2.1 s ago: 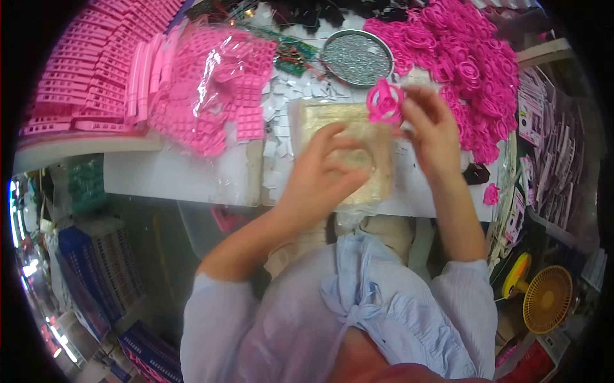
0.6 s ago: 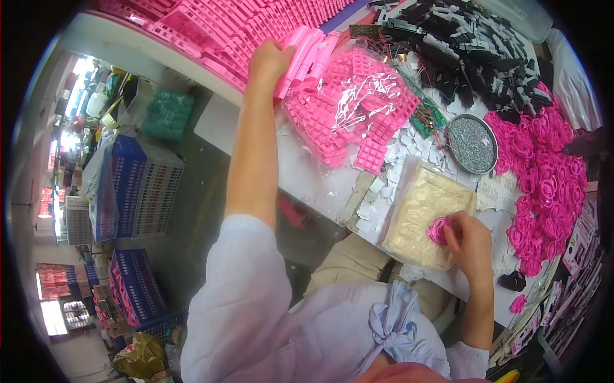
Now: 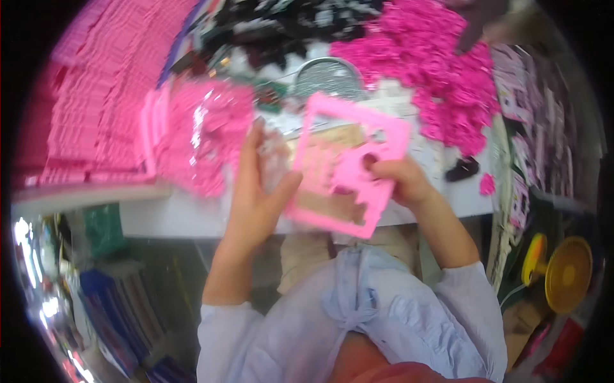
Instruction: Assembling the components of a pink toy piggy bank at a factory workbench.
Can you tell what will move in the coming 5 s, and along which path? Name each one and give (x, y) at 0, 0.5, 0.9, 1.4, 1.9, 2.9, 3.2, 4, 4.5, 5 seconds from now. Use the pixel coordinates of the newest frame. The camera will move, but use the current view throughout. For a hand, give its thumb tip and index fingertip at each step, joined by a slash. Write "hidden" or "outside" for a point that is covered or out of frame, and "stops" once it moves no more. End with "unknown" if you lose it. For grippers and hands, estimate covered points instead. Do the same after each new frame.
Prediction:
pink piggy bank front panel: (347, 165) (324, 172) (344, 178) (320, 150) (326, 158) (301, 159) (301, 163) (317, 117) (323, 179) (323, 178)
Hello Kitty printed faceplate card: hidden (503, 87) (485, 145) (317, 176) (310, 174) (305, 171) (306, 175) (318, 132) hidden hidden
left hand: (290, 175)/(264, 126) (292, 181)/(285, 146) (291, 154)/(324, 157) (277, 163)/(277, 145) (309, 182)/(256, 137) (258, 154)/(257, 144) (240, 149)/(261, 156) (279, 158)/(277, 157) (278, 185)/(300, 170) (327, 209)/(332, 194)
right hand: (371, 168)/(348, 150) (513, 118)/(511, 95) (502, 139)/(500, 117) (356, 153)/(341, 137) (344, 176)/(337, 138) (345, 207)/(331, 173) (347, 201)/(333, 175) (359, 160)/(349, 137) (363, 178)/(349, 153) (427, 140)/(425, 124)

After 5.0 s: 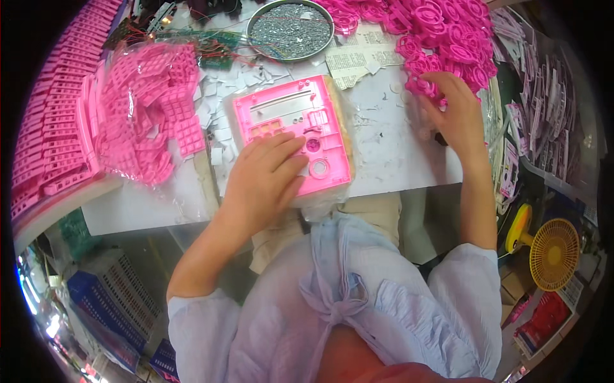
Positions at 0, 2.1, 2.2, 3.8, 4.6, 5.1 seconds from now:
gray electric screwdriver: hidden hidden hidden (432, 1) (404, 148) (383, 146)
left hand: (298, 177)/(304, 159) (295, 171)/(300, 143) (296, 171)/(301, 143) (320, 70)/(316, 65) (326, 168)/(318, 160) (309, 156)/(306, 153)
right hand: (421, 98)/(421, 80) (320, 138)/(320, 131) (321, 136)/(321, 129) outside (371, 167)/(359, 115) (312, 146)/(327, 133)

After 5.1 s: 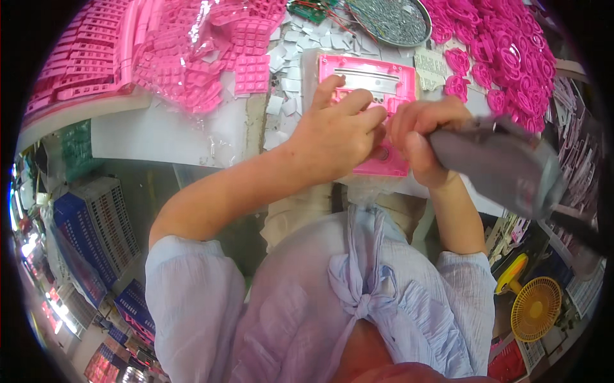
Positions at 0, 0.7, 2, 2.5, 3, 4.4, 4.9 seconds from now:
gray electric screwdriver: (489, 163) (559, 89) hidden hidden hidden hidden hidden
pink button keypad: hidden hidden (325, 77) (350, 115) hidden (343, 111) (343, 111)
left hand: (372, 140)/(370, 136) (254, 31)/(258, 16) (314, 79)/(305, 59) (331, 147)/(338, 129) (275, 56)/(278, 34) outside outside
right hand: (400, 132)/(417, 127) (523, 72)/(517, 39) (331, 57)/(326, 51) (343, 101)/(348, 89) (340, 183)/(340, 106) unknown

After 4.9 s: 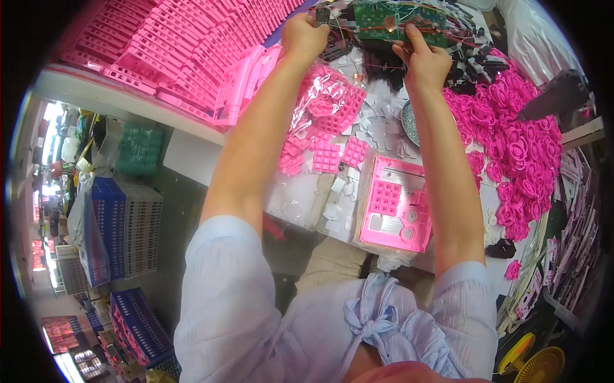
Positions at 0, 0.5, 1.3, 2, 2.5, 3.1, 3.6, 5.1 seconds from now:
green and brown circuit board with wires: (376, 21) (360, 95) (359, 156) (352, 161) (397, 250) (394, 247) (388, 218) (387, 198)
green circuit board with wires: (423, 25) (377, 68) (377, 68) (377, 68) (377, 68) hidden hidden hidden
left hand: (327, 26)/(314, 25) (345, 100)/(370, 78) (342, 162)/(361, 153) (344, 169)/(365, 149) (385, 251)/(398, 250) (378, 253)/(385, 245) (374, 255)/(382, 232) (375, 246)/(377, 217)
right hand: (410, 28)/(408, 33) (402, 75)/(388, 89) (432, 164)/(420, 166) (384, 180)/(365, 161) (486, 285)/(504, 244) (399, 254)/(393, 237) (398, 209)/(396, 194) (430, 210)/(427, 189)

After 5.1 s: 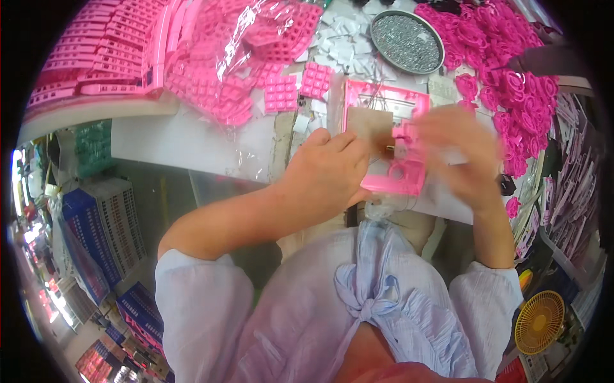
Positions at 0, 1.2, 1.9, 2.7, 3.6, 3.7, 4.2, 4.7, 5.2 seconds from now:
gray electric screwdriver: (549, 61) (569, 142) (541, 184) (527, 124) (502, 153) (501, 155) (480, 145) (510, 150) (471, 80)
left hand: (362, 192)/(361, 157) (407, 147)/(411, 139) (390, 173)/(387, 165) (379, 148)/(380, 141) (416, 46)/(412, 42) (415, 46)/(411, 42) (385, 97)/(381, 89) (366, 154)/(365, 143) (358, 193)/(362, 188)
right hand: (431, 150)/(426, 122) (541, 142)/(544, 97) (492, 184)/(497, 148) (459, 114)/(455, 81) (424, 149)/(424, 120) (421, 150)/(421, 121) (392, 150)/(399, 126) (426, 144)/(425, 101) (364, 86)/(369, 76)

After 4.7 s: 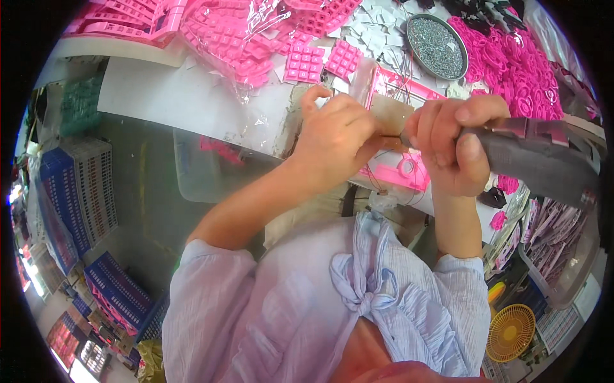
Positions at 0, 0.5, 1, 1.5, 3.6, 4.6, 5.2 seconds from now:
gray electric screwdriver: (523, 161) (496, 93) (524, 99) (560, 114) (560, 114) (560, 114) hidden
small white adhesive pad: hidden hidden (331, 150) (371, 157) hidden (374, 143) hidden
left hand: (377, 143)/(379, 131) (362, 181)/(370, 176) (341, 150)/(348, 136) (352, 149)/(361, 143) (369, 149)/(370, 141) (370, 144)/(376, 130) (351, 124)/(357, 109)
right hand: (467, 141)/(467, 102) (401, 74)/(408, 66) (458, 87)/(470, 41) (391, 174)/(390, 150) (394, 144)/(398, 132) (380, 168)/(383, 158) (386, 176)/(381, 159)

